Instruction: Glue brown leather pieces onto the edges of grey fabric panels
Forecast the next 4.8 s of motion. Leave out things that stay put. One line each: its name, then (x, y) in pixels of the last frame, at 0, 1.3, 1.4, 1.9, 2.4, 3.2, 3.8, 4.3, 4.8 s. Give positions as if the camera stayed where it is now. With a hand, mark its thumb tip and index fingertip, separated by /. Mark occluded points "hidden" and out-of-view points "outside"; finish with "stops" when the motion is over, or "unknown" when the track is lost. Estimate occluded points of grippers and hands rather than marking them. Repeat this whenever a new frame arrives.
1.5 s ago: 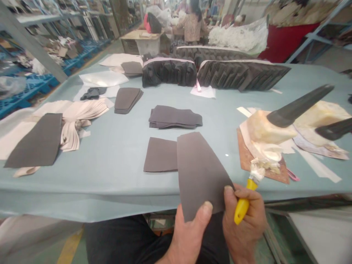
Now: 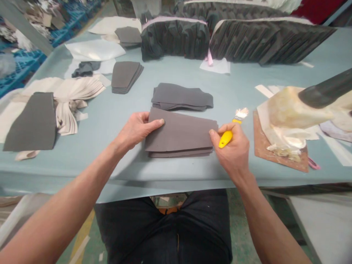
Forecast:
yellow-handled glue brush: (232, 130) (245, 140) (249, 142) (241, 145) (248, 153) (210, 154) (176, 152) (186, 153) (223, 149)
tapered grey fabric panel: (181, 133) (181, 139) stops
left hand: (166, 121)/(160, 125) (160, 131)/(152, 131) (159, 131)/(152, 131) (156, 134)/(151, 131) (156, 133)/(150, 131) (156, 137)/(154, 133) (155, 139)/(156, 133) (156, 138)/(163, 133) (158, 137)/(161, 132)
right hand: (211, 131)/(220, 133) (227, 139)/(231, 142) (245, 138)/(237, 143) (279, 138)/(240, 140) (266, 147)/(247, 152) (212, 147)/(204, 154) (168, 147)/(169, 155) (174, 150)/(177, 157) (211, 145)/(212, 156)

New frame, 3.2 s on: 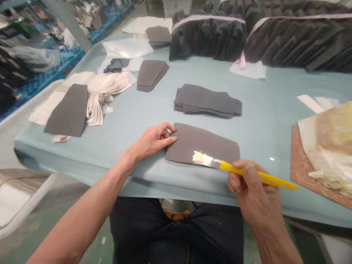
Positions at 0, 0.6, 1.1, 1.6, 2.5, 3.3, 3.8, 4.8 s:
yellow-handled glue brush: (242, 171) (200, 160) (211, 163) (258, 167) (268, 162) (255, 163) (268, 166) (228, 149)
left hand: (176, 139)/(174, 135) (175, 141)/(176, 135) (176, 140)/(183, 135) stops
right hand: (247, 163)/(231, 168) (192, 154)/(190, 162) (199, 157)/(198, 165) (244, 160)/(240, 171) (268, 148)/(255, 160) (254, 146)/(244, 162) (255, 148)/(251, 164) (206, 149)/(218, 159)

